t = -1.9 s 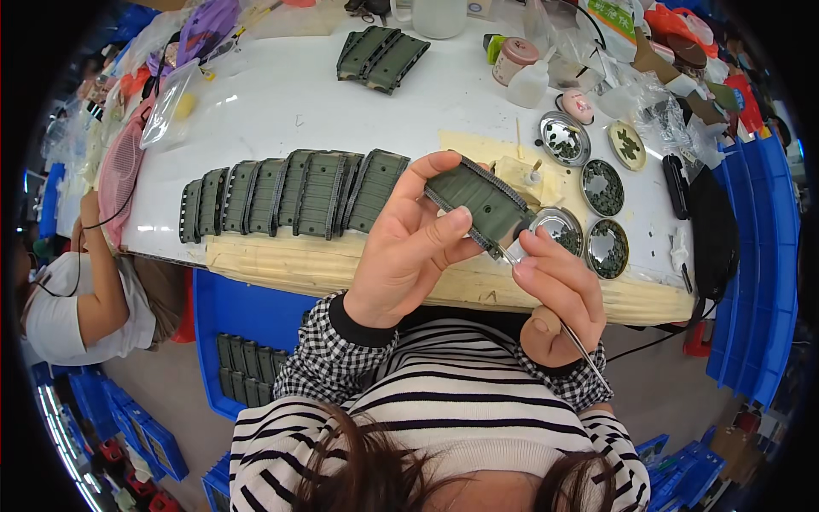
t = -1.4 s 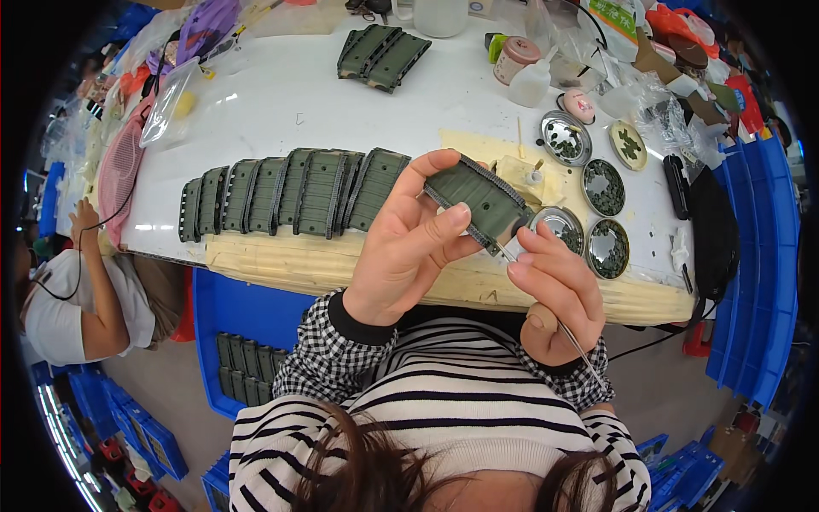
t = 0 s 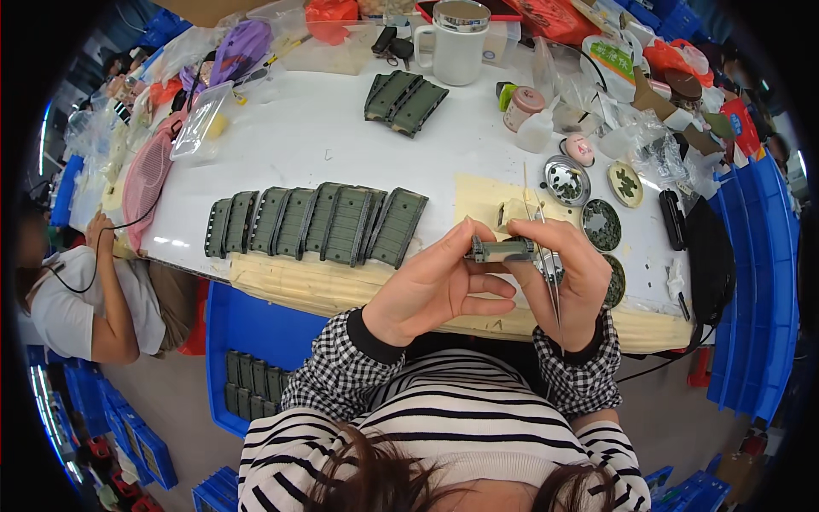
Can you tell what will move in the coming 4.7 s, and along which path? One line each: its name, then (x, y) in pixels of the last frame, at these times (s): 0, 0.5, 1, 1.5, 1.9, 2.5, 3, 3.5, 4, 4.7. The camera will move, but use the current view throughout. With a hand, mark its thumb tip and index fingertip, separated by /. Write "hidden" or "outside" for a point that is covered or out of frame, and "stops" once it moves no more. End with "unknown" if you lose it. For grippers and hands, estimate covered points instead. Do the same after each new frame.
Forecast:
green camouflage toy tank chassis: (502, 250) (494, 242) (513, 265) (471, 317) (464, 276) (468, 270) (474, 274) (475, 288) (478, 287) (480, 296)
metal tweezers: (549, 273) (548, 283) (579, 292) (637, 333) (614, 233) (627, 248) (550, 309) (515, 359) (536, 315) (522, 334)
left hand: (453, 216)/(494, 235) (453, 210)/(503, 240) (438, 257)/(506, 273) (463, 371)/(498, 299) (454, 269)/(480, 265) (473, 281)/(470, 258) (481, 285)/(490, 281) (474, 278)/(474, 298) (477, 298)/(458, 223) (483, 310)/(472, 241)
right hand: (508, 259)/(519, 221) (506, 250)/(513, 221) (525, 271)/(534, 238) (608, 271)/(598, 232) (607, 233)/(614, 227) (611, 238)/(616, 231) (491, 294)/(499, 279) (500, 314)/(493, 291) (521, 271)/(522, 255) (521, 287)/(517, 265)

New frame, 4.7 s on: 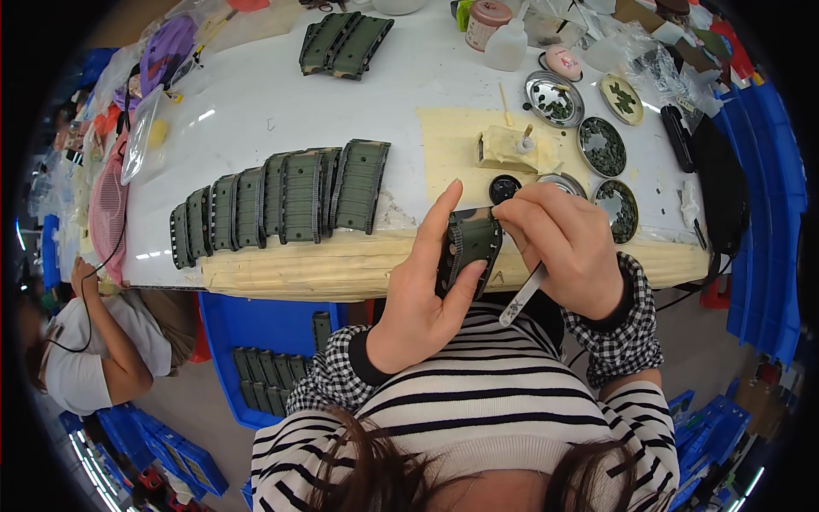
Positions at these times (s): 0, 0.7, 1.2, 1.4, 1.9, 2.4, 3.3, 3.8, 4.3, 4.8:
green camouflage toy tank chassis: (470, 251) (463, 246) (461, 246) (459, 248) (463, 247) (465, 249) (443, 229) (481, 256) stops
metal tweezers: (527, 291) (630, 210) (633, 211) (637, 217) (648, 243) (547, 298) (534, 299) (551, 278) (552, 289) (540, 304)
left hand: (477, 267)/(448, 187) (472, 256)/(448, 181) (467, 254)/(431, 174) (469, 261)/(477, 223) (481, 261)/(486, 257) (466, 234)/(486, 237) (459, 233)/(466, 211) (485, 274)/(470, 184) (476, 270)/(487, 194) (471, 276)/(485, 197)
right hand: (517, 233)/(508, 208) (626, 207)/(626, 194) (625, 209)/(626, 200) (626, 210)/(630, 202) (609, 221)/(615, 217) (490, 243)/(483, 224) (489, 242)/(492, 221) (497, 228)/(500, 212) (506, 234)/(510, 219) (507, 240)/(507, 222)

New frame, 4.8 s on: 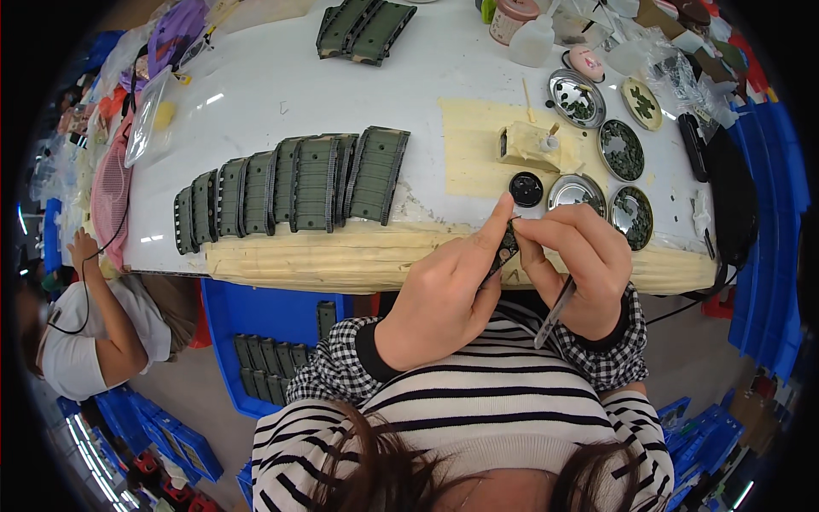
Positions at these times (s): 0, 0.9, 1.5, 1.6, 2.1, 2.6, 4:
green camouflage toy tank chassis: (503, 252) (495, 250) (469, 259) (469, 260) (465, 251) (473, 264) (483, 244)
metal tweezers: (558, 306) (603, 281) (633, 276) (629, 283) (583, 166) (637, 224) (620, 243)
thin wooden glue applicator stick: (553, 131) (553, 131) (553, 131) (553, 131) (554, 129) (546, 189) (541, 196)
left hand: (487, 273)/(508, 193) (493, 265)/(495, 194) (457, 226)/(490, 198) (458, 223)/(493, 199) (459, 216)/(499, 187) (473, 226)/(518, 199) (503, 260)/(508, 193)
right hand: (527, 239)/(530, 221) (556, 225)/(555, 204) (599, 223)/(578, 184) (602, 239)/(569, 197) (554, 141)/(566, 125) (577, 173)/(564, 164) (553, 193)/(553, 181)

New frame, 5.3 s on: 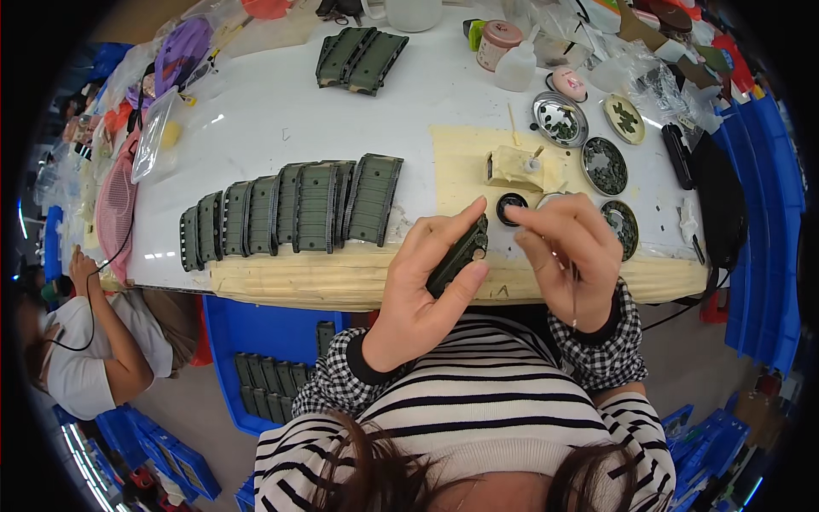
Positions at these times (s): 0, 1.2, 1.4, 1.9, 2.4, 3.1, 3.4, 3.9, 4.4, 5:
green camouflage toy tank chassis: (461, 256) (489, 256) (482, 252) (331, 209) (272, 206) stops
green camouflage toy tank chassis: (377, 63) (377, 63) (377, 63) (377, 63) (377, 63) (386, 22) (375, 228) (451, 236) (489, 252) (488, 256)
metal tweezers: (572, 284) (574, 303) (580, 298) (594, 286) (598, 281) (620, 256) (613, 244) (607, 244) (616, 247) (582, 275)
left hand: (482, 269)/(479, 204) (460, 275)/(488, 221) (458, 252)/(477, 206) (358, 215)/(301, 168) (278, 182)/(249, 166) (391, 38)/(352, 44) (396, 252)/(367, 141) (447, 229)/(419, 169) (491, 243)/(496, 259) (485, 232)/(492, 259)
right hand: (521, 235)/(516, 207) (520, 269)/(524, 220) (529, 264)/(535, 218) (552, 249)/(550, 224) (557, 242)/(555, 220) (605, 243)/(603, 219) (581, 232)/(582, 224) (574, 229)/(578, 222) (583, 235)/(569, 229) (531, 272)/(525, 252)

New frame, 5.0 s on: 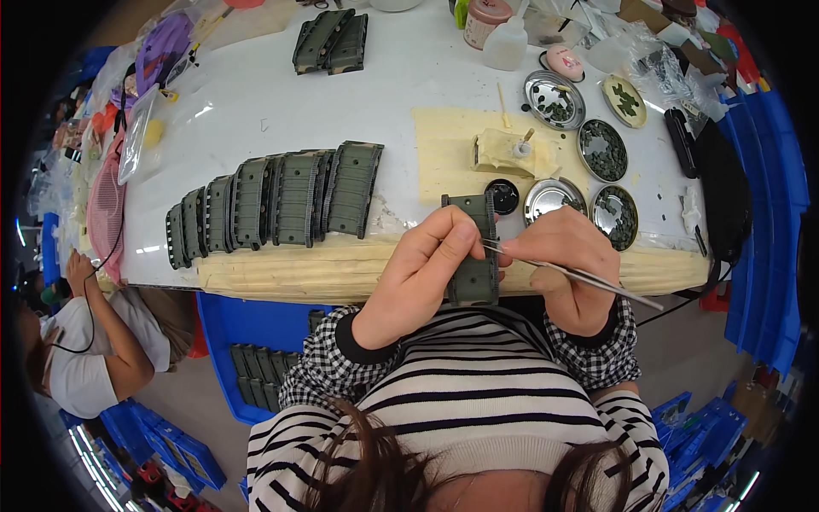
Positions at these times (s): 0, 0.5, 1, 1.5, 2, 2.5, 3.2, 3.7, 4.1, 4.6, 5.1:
green camouflage toy tank chassis: (471, 250) (427, 250) (406, 248) (403, 251) (420, 247) (429, 248) (432, 249) (452, 258) (459, 264) (460, 264) (456, 256)
metal tweezers: (573, 273) (583, 237) (493, 188) (497, 185) (516, 267) (503, 270) (594, 237) (576, 295) (550, 280) (553, 275) (580, 256)
left hand: (468, 223)/(476, 251) (412, 219)/(426, 252) (387, 224)/(406, 250) (385, 228)/(404, 253) (411, 220)/(431, 244) (429, 228)/(443, 249) (435, 234)/(455, 249) (433, 221)/(449, 259) (434, 221)/(448, 265) (436, 223)/(452, 267) (442, 234)/(457, 209)
right hand: (517, 268)/(511, 246) (542, 227)/(531, 204) (459, 184)/(460, 159) (461, 181)/(461, 157) (467, 265)/(455, 236) (462, 260)/(460, 238) (575, 210)/(581, 200) (516, 280)/(520, 236) (487, 294)/(483, 252) (492, 279)/(483, 249) (536, 244)/(516, 225)

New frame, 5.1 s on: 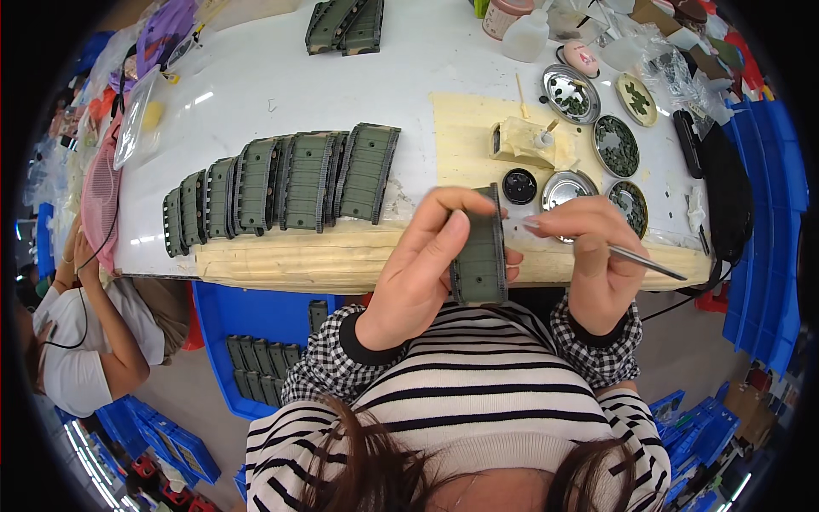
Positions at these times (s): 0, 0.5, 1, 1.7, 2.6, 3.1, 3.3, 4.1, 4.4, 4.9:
green camouflage toy tank chassis: (477, 244) (442, 239) (441, 235) (444, 230) (443, 229) (444, 227) (443, 228) (455, 237) stops
metal tweezers: (605, 247) (582, 216) (585, 215) (591, 280) (584, 287) (583, 294) (582, 301) (580, 314) stops
left hand: (466, 220)/(479, 196) (456, 252)/(462, 191) (445, 233)/(451, 192) (438, 215)/(447, 189) (436, 215)/(445, 184) (437, 215)/(443, 183) (434, 217)/(441, 182) (442, 228)/(447, 189) stops
right hand: (563, 233)/(542, 214) (548, 196)/(543, 187) (556, 198)/(545, 190) (551, 270)/(532, 248) (539, 271)/(527, 252) (535, 275)/(528, 256) (530, 286)/(526, 263) (536, 287)/(535, 267) (535, 292)/(538, 265) (541, 289)/(538, 265)

